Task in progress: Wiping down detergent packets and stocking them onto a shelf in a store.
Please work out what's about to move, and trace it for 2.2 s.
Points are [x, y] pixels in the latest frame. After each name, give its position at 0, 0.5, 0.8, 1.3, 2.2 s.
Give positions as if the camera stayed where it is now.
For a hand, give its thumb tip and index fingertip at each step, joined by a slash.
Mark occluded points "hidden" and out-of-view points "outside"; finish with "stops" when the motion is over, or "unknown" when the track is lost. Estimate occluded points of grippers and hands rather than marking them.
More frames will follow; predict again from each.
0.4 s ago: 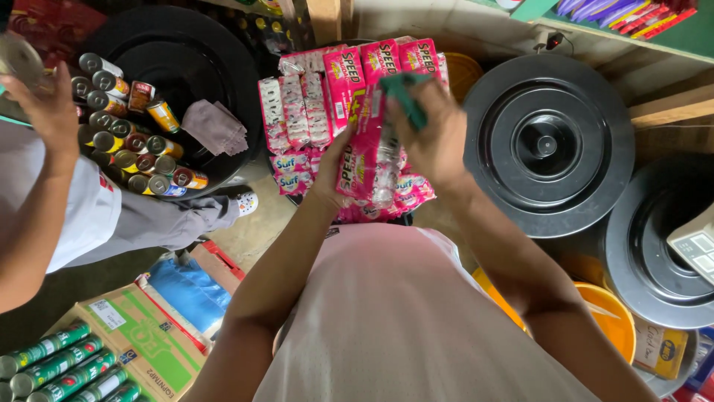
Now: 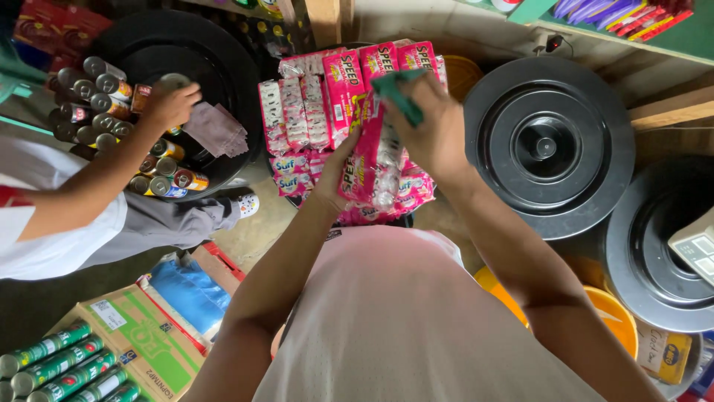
pink Speed detergent multipack: [373, 153] [382, 146] [394, 142] [392, 110] [378, 147]
green wiping cloth: [397, 94] [400, 130] [451, 97] [383, 149] [397, 95]
left hand: [353, 127]/[380, 126] [364, 123]/[391, 127] [368, 117]/[398, 115] [366, 119]/[395, 125] [344, 120]/[388, 116]
right hand: [383, 110]/[391, 97] [394, 156]/[400, 138] [461, 82]/[466, 82] [387, 179]/[382, 153] [391, 130]/[389, 99]

